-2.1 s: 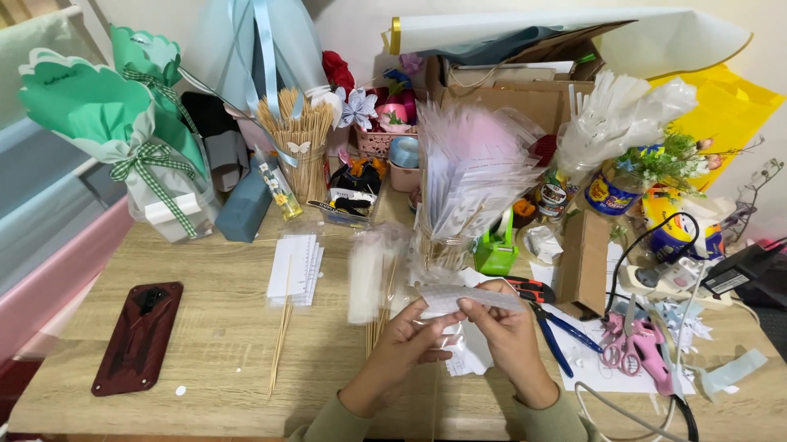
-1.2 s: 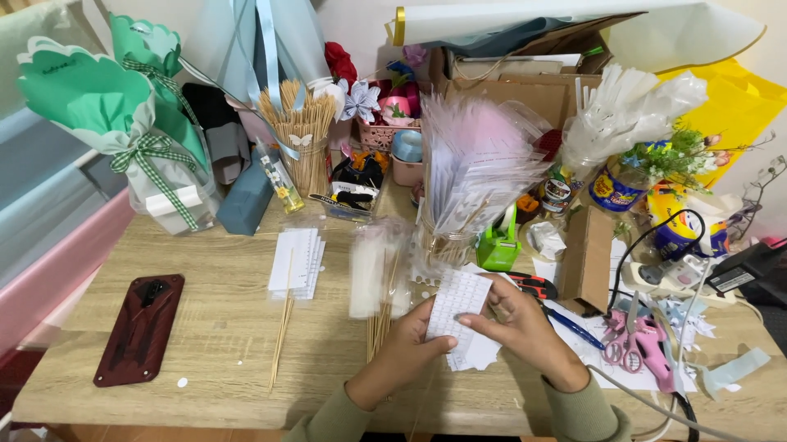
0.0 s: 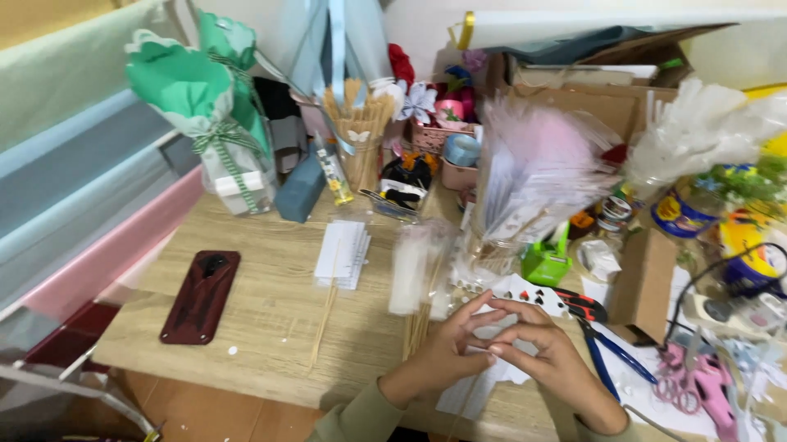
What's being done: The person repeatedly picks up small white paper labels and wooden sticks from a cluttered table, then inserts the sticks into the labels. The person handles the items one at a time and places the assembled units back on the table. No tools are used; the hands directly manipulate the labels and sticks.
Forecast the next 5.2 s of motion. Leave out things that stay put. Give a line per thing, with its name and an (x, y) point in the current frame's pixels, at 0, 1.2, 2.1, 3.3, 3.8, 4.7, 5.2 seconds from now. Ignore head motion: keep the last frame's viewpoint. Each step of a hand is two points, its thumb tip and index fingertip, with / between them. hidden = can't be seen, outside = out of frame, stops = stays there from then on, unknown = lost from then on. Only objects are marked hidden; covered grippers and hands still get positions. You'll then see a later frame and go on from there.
white printed paper label: (467, 378) (341, 247) (339, 254) stops
wooden stick with clear sleeve: (469, 393) (328, 290) (333, 284) stops
white paper label: hidden (492, 328) (492, 328) (507, 334) (534, 322) (515, 300) (510, 316)
wooden stick with clear sleeve: hidden hidden (420, 282) (431, 318) (450, 328) (475, 345) (475, 348)
left hand: (496, 357)/(490, 292) (346, 256)/(319, 221) (408, 263)/(397, 240) (427, 317)/(433, 315) (445, 311)/(463, 310) (481, 340)/(478, 325) (484, 342)/(481, 325)
right hand: (496, 349)/(492, 351) (493, 363)/(499, 336) (494, 361)/(502, 337) (537, 335)/(532, 329) (544, 332)/(554, 313) (521, 305)/(522, 294) (529, 317)/(526, 309)

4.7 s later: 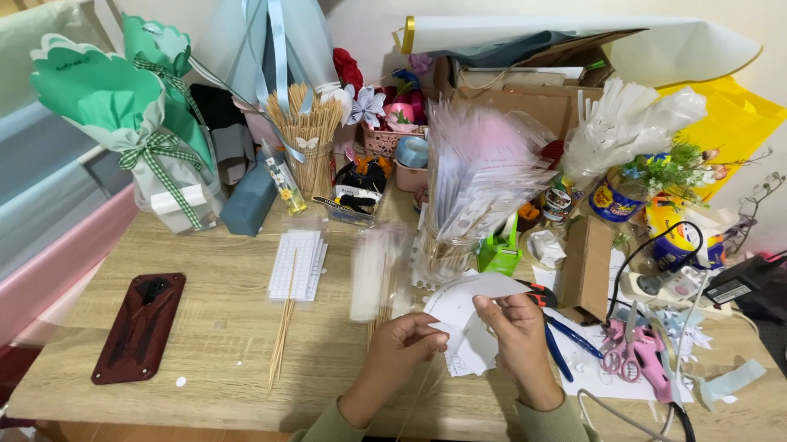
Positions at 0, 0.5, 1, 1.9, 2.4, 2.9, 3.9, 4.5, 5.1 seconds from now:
white paper label: (473, 295) (470, 311) (467, 313) (460, 327) (463, 322) (466, 314) (446, 365) (435, 377) (426, 375)
wooden stick with clear sleeve: (439, 344) (439, 347) (445, 354) (442, 361) (443, 362) (448, 365) (436, 393) (432, 398) (424, 389)
left hand: (444, 338)/(441, 323) (447, 340)/(443, 323) (452, 350)/(457, 345) (456, 353)/(457, 351) (453, 345)/(458, 337) (458, 348)/(465, 338) (454, 349)/(459, 341) (433, 330)/(450, 327) (429, 324)/(448, 322)
right hand: (479, 299)/(479, 288) (487, 310)/(484, 303) (487, 307)/(480, 299) (477, 322)/(471, 315) (473, 320)/(471, 317) (487, 298)/(488, 274) (467, 337)/(460, 334) (451, 352)/(447, 344) (445, 352)/(448, 351)

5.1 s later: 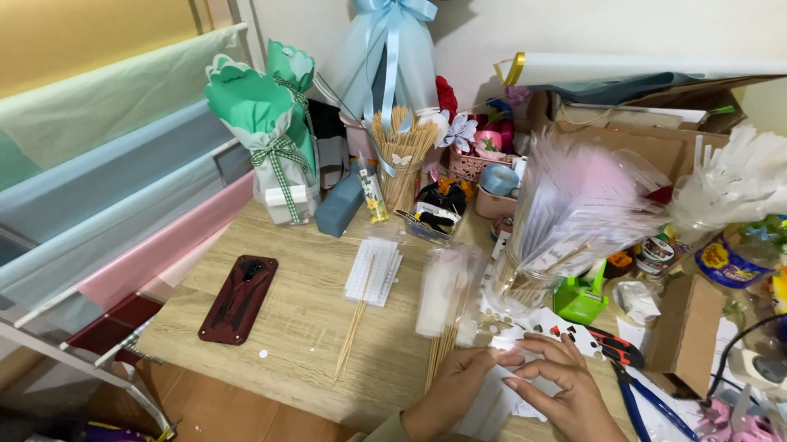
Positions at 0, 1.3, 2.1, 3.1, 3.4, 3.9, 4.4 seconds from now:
white paper label: (491, 403) (383, 266) (370, 269) stops
wooden stick with clear sleeve: (486, 417) (370, 311) (360, 298) stops
white paper label: hidden (520, 360) (520, 360) (528, 363) (527, 359) (533, 369) (559, 370)
wooden stick with clear sleeve: hidden hidden hidden (452, 298) (436, 288) (455, 315) (470, 322)
left hand: (501, 351)/(521, 354) (389, 287)/(379, 261) (419, 302)/(412, 317) (445, 296)/(449, 291) (428, 291)/(419, 277) (451, 305)/(451, 309) (472, 310)/(478, 319)
right hand: (512, 385)/(515, 384) (556, 370)/(546, 352) (513, 389)/(516, 366) (536, 386)/(532, 372) (536, 383)/(536, 358) (554, 381)/(553, 361) (562, 378)/(576, 352)

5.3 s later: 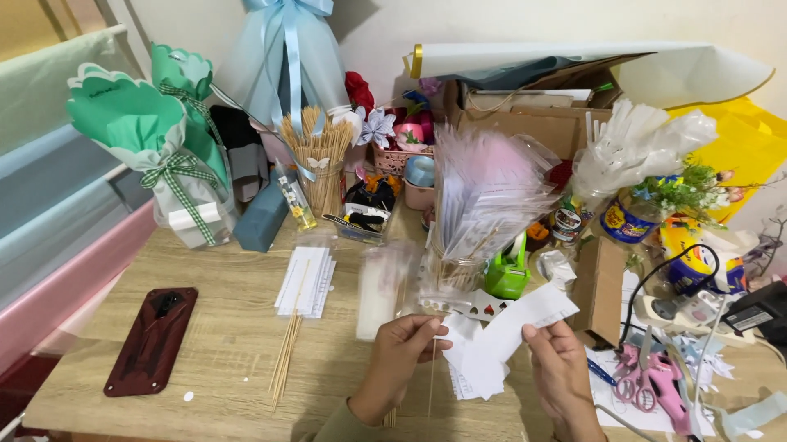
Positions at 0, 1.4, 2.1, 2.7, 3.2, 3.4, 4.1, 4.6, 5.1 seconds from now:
white paper label: (523, 320) (471, 312) (471, 326) (471, 340) (463, 356) (464, 357) (459, 373) (454, 394) (453, 387)
wooden stick with clear sleeve: (434, 334) (455, 355) (456, 369) (455, 375) (451, 385) (452, 386) (450, 397) (444, 411) (441, 416)
left hand: (436, 323)/(443, 323) (458, 340)/(466, 341) (460, 339)/(470, 343) (459, 341)/(459, 361) (460, 343)/(452, 362) (460, 345)/(446, 367) (459, 348)/(448, 367) (461, 351)/(469, 342) (447, 398)/(446, 374)
right hand: (528, 331)/(529, 305) (498, 298)/(512, 255) (496, 299)/(490, 286) (492, 317)/(491, 309) (486, 327)/(485, 327) (489, 326)/(482, 319) (479, 339)/(473, 338) (469, 363)/(464, 358) (488, 344)/(495, 342)

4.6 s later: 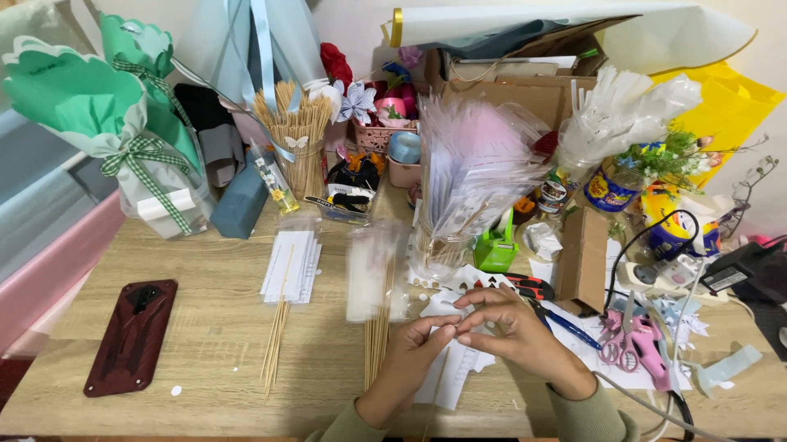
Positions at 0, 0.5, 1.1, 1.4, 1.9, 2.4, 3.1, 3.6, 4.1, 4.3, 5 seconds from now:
white paper label: (448, 371) (446, 363) (277, 243) (275, 252) (260, 268) stops
wooden stick with clear sleeve: (438, 387) (435, 391) (278, 280) (269, 294) (252, 297) stops
white printed paper label: hidden hidden (448, 319) (448, 319) (448, 319) (453, 323) (458, 330) (463, 329) (439, 368) (431, 376) (434, 374)
wooden stick with clear sleeve: hidden hidden hidden hidden hidden (374, 278) (368, 280) (371, 284) (392, 296) (409, 299) (420, 269)
left hand: (452, 328)/(460, 319) (440, 374)/(438, 351) (273, 250)/(257, 228) (280, 260)/(262, 232) (396, 285)/(365, 269) (370, 277)/(364, 274) (357, 280)/(356, 280) (367, 291)/(359, 276) (397, 300)/(395, 295) (411, 300)/(412, 296) (425, 258)/(377, 210)
right hand: (460, 340)/(456, 335) (479, 319)/(486, 317) (453, 355)/(451, 326) (452, 353)/(452, 329) (448, 353)/(453, 328) (460, 342)/(459, 332) (469, 341)/(473, 338) (471, 337)/(473, 337) (448, 365)/(452, 371) (440, 374)/(439, 374) (442, 369)/(442, 370)

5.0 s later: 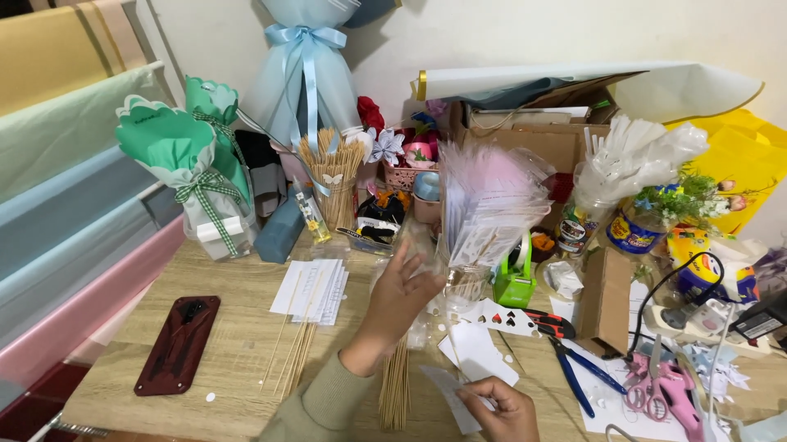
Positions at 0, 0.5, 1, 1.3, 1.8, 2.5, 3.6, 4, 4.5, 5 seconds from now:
white printed paper label: (453, 398) (452, 392) (529, 325) (525, 295) (503, 310) (505, 314) (477, 333) (462, 365) (459, 389) (457, 391)
wooden stick with clear sleeve: (440, 289) (426, 278) (448, 337) (465, 346) (466, 352) (464, 355) (461, 371) (450, 392) (451, 414) (449, 417)
left hand: (444, 277)/(404, 236) (429, 259)/(436, 243) (455, 321)/(463, 317) (476, 340)/(478, 334) (478, 349)/(485, 342) (474, 356)/(483, 345) (474, 359)/(482, 350) (469, 357)/(478, 347) (461, 335)/(481, 336) (458, 338)/(481, 332)
right hand: (461, 393)/(460, 395) (469, 392)/(470, 401) (529, 339)/(527, 329) (522, 305)/(524, 309) (511, 317)/(508, 310) (514, 321)/(533, 331) (498, 319)/(493, 307) (480, 341)/(476, 337) (475, 368)/(469, 348) (474, 371)/(468, 359)

